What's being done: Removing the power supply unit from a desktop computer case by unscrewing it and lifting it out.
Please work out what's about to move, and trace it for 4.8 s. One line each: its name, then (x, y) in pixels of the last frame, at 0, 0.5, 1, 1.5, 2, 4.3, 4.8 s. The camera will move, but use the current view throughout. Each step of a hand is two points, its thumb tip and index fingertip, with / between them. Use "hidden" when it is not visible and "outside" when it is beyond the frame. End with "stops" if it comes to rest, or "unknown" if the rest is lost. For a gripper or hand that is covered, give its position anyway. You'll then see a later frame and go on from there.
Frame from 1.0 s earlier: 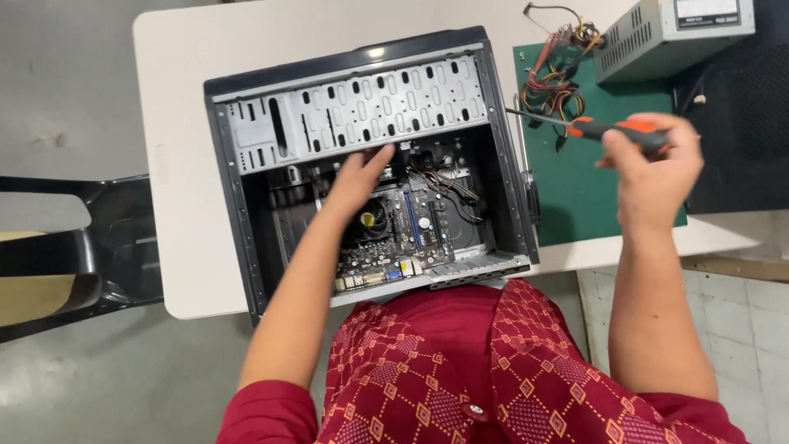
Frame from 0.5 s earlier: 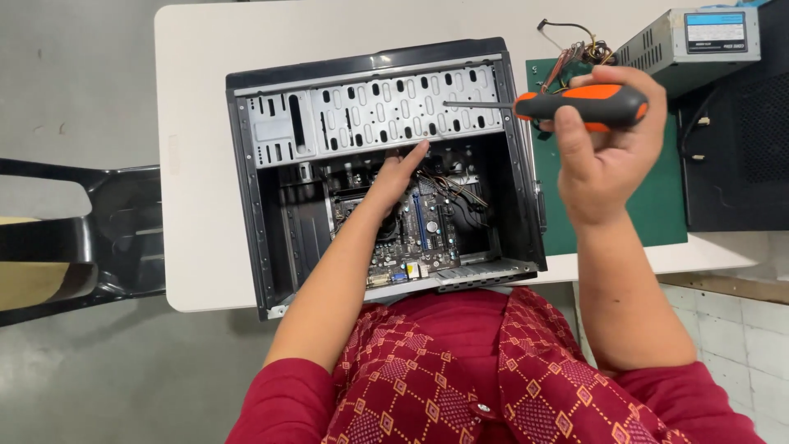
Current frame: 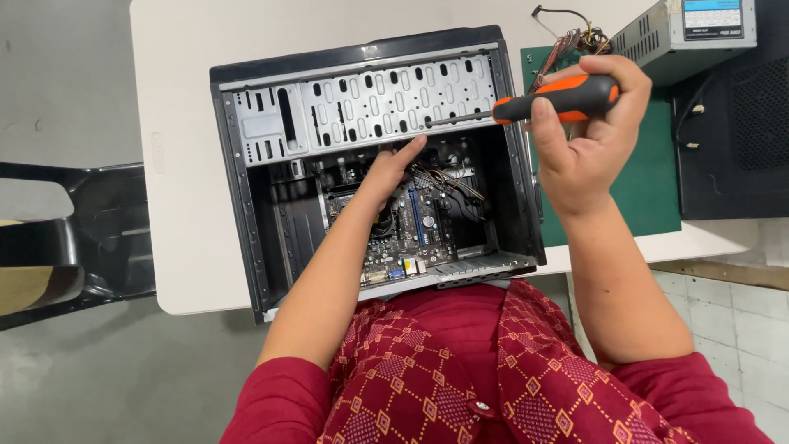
orange and black screwdriver: (528, 106) (513, 102) (515, 104) (511, 100) (480, 58) hidden hidden
right hand: (544, 99)/(588, 67) (526, 95)/(565, 66) (530, 93)/(568, 67) (524, 94)/(551, 64) (486, 41)/(510, 27) unknown

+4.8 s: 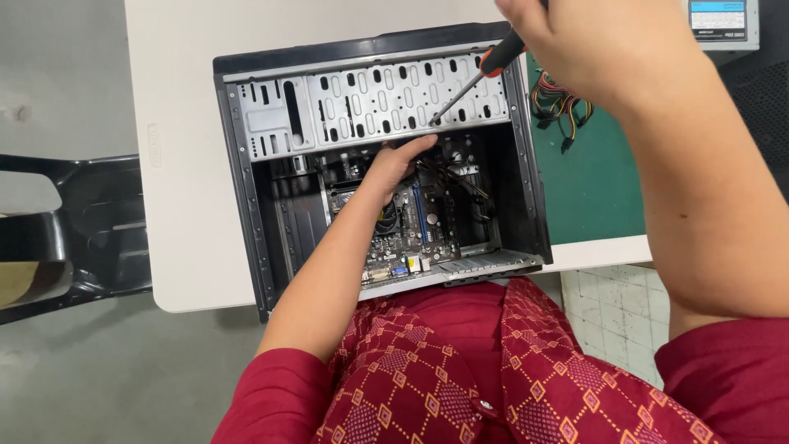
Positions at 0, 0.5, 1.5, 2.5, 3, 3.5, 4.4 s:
orange and black screwdriver: hidden (482, 67) (470, 62) (476, 67) (495, 63) (648, 77) (575, 193)
left hand: (435, 139)/(402, 146) (435, 138)/(420, 140) (467, 98)/(458, 106) (462, 97)/(458, 95) (481, 93)/(485, 87) (407, 77)/(447, 86) (458, 155)/(431, 181)

